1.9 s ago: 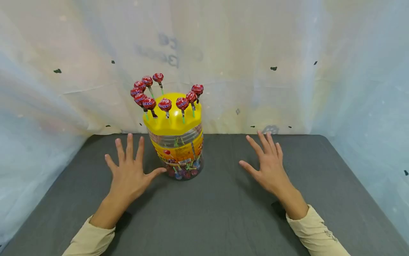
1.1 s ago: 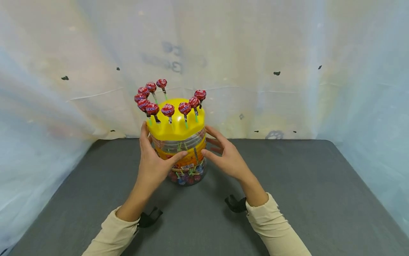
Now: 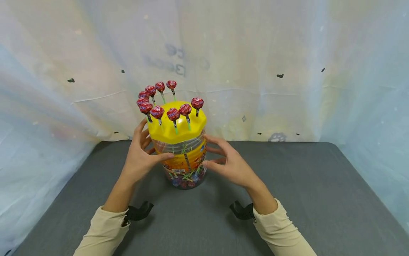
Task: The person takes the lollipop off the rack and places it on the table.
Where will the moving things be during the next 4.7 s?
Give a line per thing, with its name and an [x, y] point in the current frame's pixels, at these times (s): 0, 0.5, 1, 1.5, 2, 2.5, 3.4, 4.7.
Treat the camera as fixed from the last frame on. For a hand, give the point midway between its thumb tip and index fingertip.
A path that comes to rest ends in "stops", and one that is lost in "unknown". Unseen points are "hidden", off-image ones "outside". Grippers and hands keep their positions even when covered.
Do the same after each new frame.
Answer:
red lollipop with yellow-green stick: [197, 106] [197, 106] [197, 106] [197, 106] [196, 107] [202, 100] [218, 128] [218, 130]
right hand: [201, 149] [203, 149] [204, 140] [198, 108] [194, 110] [199, 102] [215, 129] [214, 132]

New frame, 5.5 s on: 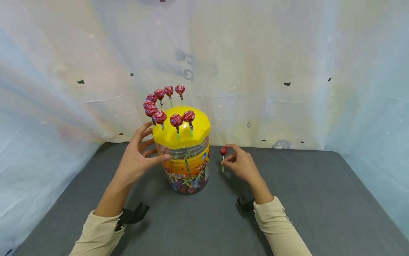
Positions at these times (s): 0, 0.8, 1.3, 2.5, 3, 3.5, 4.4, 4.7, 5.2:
red lollipop with yellow-green stick: [223, 155] [223, 163] [223, 166] stops
right hand: [219, 155] [220, 164] [221, 165] [220, 167] [220, 167] [220, 166] [221, 167] [221, 167] [213, 151]

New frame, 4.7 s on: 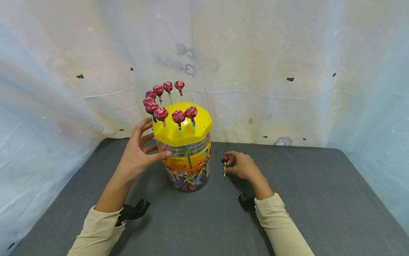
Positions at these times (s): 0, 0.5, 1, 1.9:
right hand: [222, 163] [215, 148] [207, 145] [204, 146]

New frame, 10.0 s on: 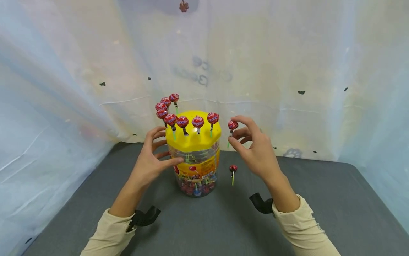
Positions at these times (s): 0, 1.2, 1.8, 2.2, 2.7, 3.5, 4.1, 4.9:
red lollipop with green stick: [233, 129] [243, 147] [242, 150] [243, 152] [244, 157] [243, 165] [243, 171] [244, 171]
right hand: [228, 130] [239, 148] [238, 151] [239, 154] [241, 158] [240, 167] [241, 172] [241, 171]

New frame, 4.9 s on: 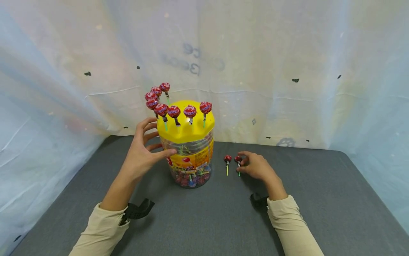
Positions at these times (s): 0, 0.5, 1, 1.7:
red lollipop with green stick: [238, 162] [238, 162] [239, 171] hidden
right hand: [235, 162] [235, 163] [221, 150] [208, 150]

